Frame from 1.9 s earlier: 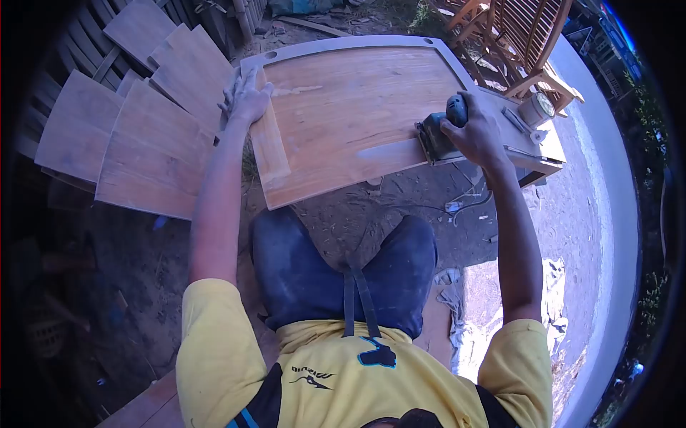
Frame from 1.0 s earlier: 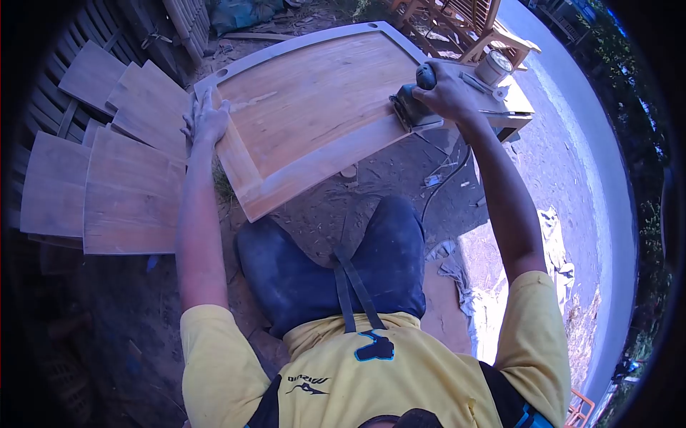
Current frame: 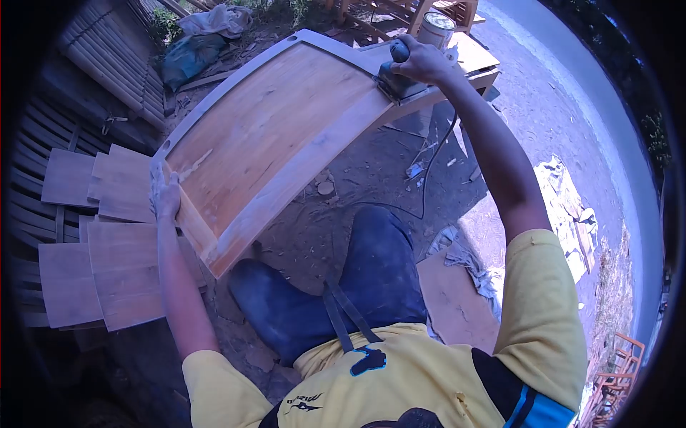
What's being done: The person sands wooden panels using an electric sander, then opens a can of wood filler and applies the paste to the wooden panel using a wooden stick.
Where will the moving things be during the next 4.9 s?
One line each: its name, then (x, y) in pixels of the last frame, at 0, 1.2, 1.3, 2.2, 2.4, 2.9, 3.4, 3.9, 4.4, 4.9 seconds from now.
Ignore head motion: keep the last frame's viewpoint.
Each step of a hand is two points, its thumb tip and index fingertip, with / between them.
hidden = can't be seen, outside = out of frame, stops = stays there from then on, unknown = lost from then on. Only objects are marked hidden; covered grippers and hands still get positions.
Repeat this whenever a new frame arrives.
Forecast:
blue electric sander: (399, 75) (381, 77) (362, 88) (207, 251) (178, 276) (172, 262) (179, 273) (172, 278) (220, 226) (175, 245)
framed wooden door panel: (281, 134) (271, 135) (260, 139) (213, 172) (203, 181) (208, 166) (204, 175) (208, 172) (207, 179) (229, 162)
left hand: (173, 171)/(156, 162) (174, 171)/(156, 163) (173, 172)/(154, 165) (203, 241)/(211, 209) (200, 247)/(208, 214) (215, 237)/(223, 212) stops
right hand: (389, 67)/(397, 38) (372, 70)/(376, 39) (356, 82)/(356, 48) (213, 253)/(180, 225) (182, 279)/(154, 254) (172, 264)/(151, 235) (181, 276)/(154, 248) (172, 282)/(148, 261) (217, 230)/(200, 189) (171, 252)/(160, 217)

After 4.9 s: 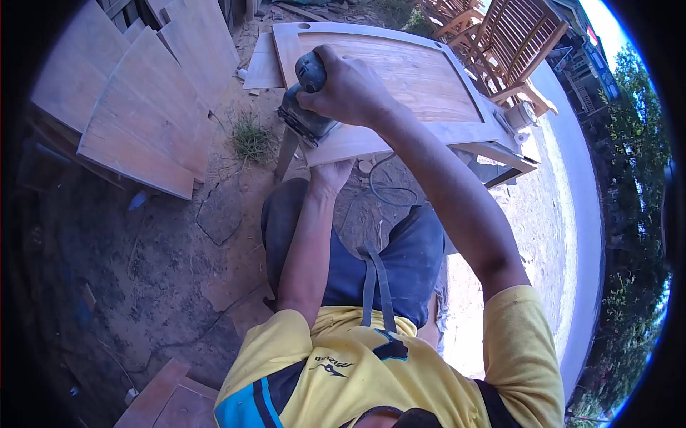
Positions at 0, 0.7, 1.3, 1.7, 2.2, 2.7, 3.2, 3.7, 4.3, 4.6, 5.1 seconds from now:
blue electric sander: (308, 103) (390, 168) (396, 170) (349, 184) (357, 208) (407, 170) (435, 160) (374, 131) (282, 42) (279, 17) (302, 55)
framed wooden door panel: (391, 88) (398, 92) (400, 91) (397, 85) (390, 89) (394, 90) (396, 88) (383, 74) (361, 75) (354, 68) (372, 61)
left hand: (306, 130)/(335, 116) (309, 114)/(314, 111) (312, 113)/(311, 112) (316, 113)/(315, 115) (322, 123)/(319, 120) (319, 122)/(314, 116) (317, 119)/(312, 112) (292, 132)/(316, 107) (323, 137)/(330, 119) (327, 147)/(331, 123) (329, 145)/(329, 121)
right hand: (301, 104)/(316, 67) (378, 200)/(416, 169) (384, 188)/(421, 176) (330, 209)/(369, 187) (347, 235)/(380, 211) (395, 190)/(426, 181) (431, 173)/(455, 167) (379, 126)/(389, 85) (270, 32)/(295, 9) (263, 5)/outside (297, 43)/(319, 25)

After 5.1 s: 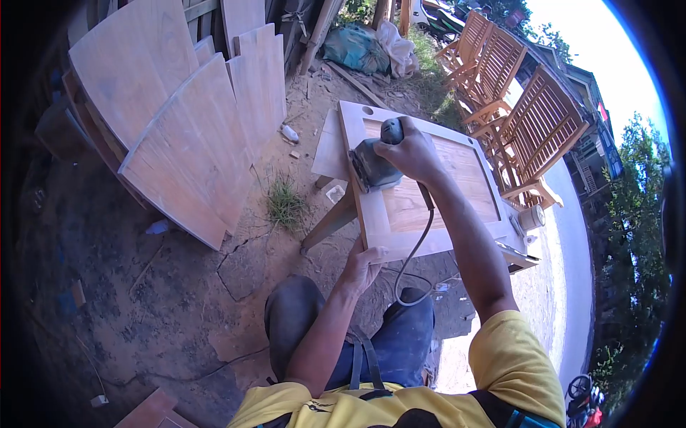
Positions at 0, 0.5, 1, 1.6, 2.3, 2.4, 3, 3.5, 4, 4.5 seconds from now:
blue electric sander: (376, 158) (358, 109) (359, 112) (379, 183) (358, 98) (357, 104) (380, 203) (358, 107) (390, 238) (394, 244)
framed wooden door panel: (434, 180) (434, 181) (431, 185) (432, 182) (424, 184) (424, 186) (426, 178) (425, 191) (428, 182) (431, 189)
left hand: (383, 251)/(383, 225) (385, 254)/(383, 222) (382, 254)/(381, 225) (330, 225)/(377, 217) (378, 244)/(380, 220) (373, 238)/(376, 215) (320, 227)/(376, 211) stops
right hand: (377, 147)/(396, 129) (350, 93)/(373, 78) (350, 98)/(374, 81) (383, 177)/(398, 151) (347, 81)/(371, 70) (345, 87)/(369, 74) (385, 196)/(399, 163) (348, 91)/(373, 77) (396, 236)/(411, 196) (402, 245)/(419, 207)

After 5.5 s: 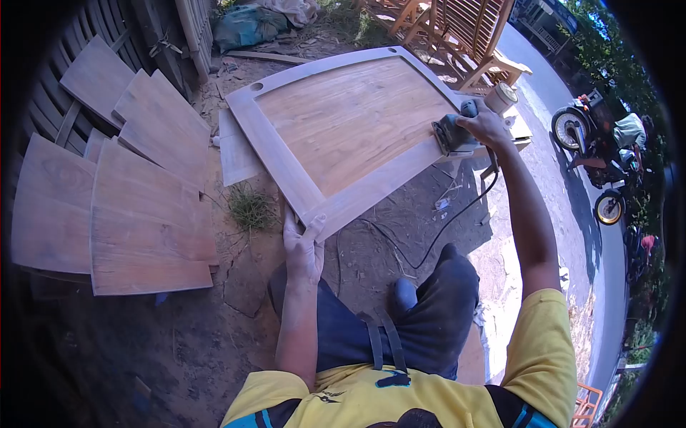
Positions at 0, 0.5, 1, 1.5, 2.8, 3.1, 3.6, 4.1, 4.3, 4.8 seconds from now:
blue electric sander: (456, 131) (447, 129) (473, 132) (501, 175) (491, 183) (500, 191) (517, 144) (484, 114) stops
framed wooden door panel: (348, 126) (343, 127) (351, 123) (342, 129) (352, 117) (363, 116) (373, 130) stops
left hand: (323, 219)/(298, 190) (300, 163)/(270, 134) (278, 128)/(250, 112) (265, 134)/(249, 112) (399, 180)/(397, 149) (404, 172)/(410, 151) (384, 201)/(401, 176) stops
right hand: (458, 120)/(470, 104) (450, 118)/(456, 97) (478, 128)/(483, 105) (511, 177)/(521, 166) (502, 183)/(514, 165) (510, 193)/(523, 177) (526, 143)/(538, 129) (487, 108)/(492, 85) (483, 105)/(486, 84) (487, 109)/(489, 87)

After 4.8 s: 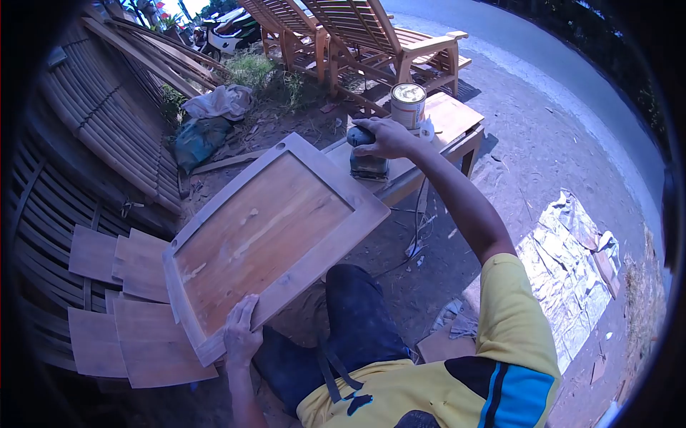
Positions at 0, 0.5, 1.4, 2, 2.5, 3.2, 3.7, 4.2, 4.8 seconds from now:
can of wood filler: (407, 107) (405, 110) (267, 235) (262, 229) (262, 229) (269, 231) (272, 230) (277, 220) (275, 221)
round gold can lid: (408, 93) (402, 92) (250, 229) (252, 219) (252, 219) (255, 216) (220, 257) (217, 265) (217, 265)
flat wooden stick: hidden hidden hidden hidden hidden (420, 111) (405, 170) (276, 233) (242, 229)
small white bottle: (427, 129) (427, 129) (427, 129) (429, 128) (416, 145) stops
left hand: (255, 323)/(255, 297) (255, 322)/(254, 296) (265, 323)/(253, 293) (260, 351)/(288, 318) (297, 353)/(316, 351) (275, 225)/(253, 194) (240, 271)/(220, 236) (281, 245)/(245, 217) (281, 245)/(246, 215)
right hand: (357, 153)/(354, 120) (388, 102)/(401, 75) (268, 251)/(235, 221) (429, 133)/(434, 118) (431, 143)/(421, 134) (431, 123)/(437, 121) (424, 192)/(424, 178) (318, 233)/(307, 226) (269, 213)/(269, 210)

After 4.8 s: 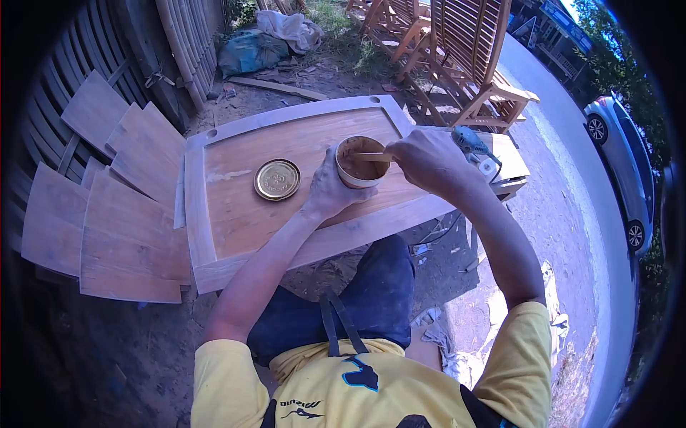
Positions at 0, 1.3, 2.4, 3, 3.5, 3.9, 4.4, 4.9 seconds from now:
flat wooden stick: (374, 157) (365, 161) (367, 164) (384, 152) (372, 162) (382, 160) (391, 151) (383, 153)
left hand: (374, 191)/(347, 144) (372, 190)/(342, 141) (375, 191)/(347, 144) (376, 190)/(348, 147) (377, 189)/(349, 145) (376, 190)/(349, 146) (353, 203)/(324, 157) (352, 199)/(322, 148)
right hand: (405, 157)/(399, 154) (387, 153)/(385, 152) (393, 154)/(383, 153) (410, 147)/(404, 143) (400, 153)/(393, 147) (410, 153)/(404, 148) (417, 154)/(412, 156) (412, 155)/(411, 163)

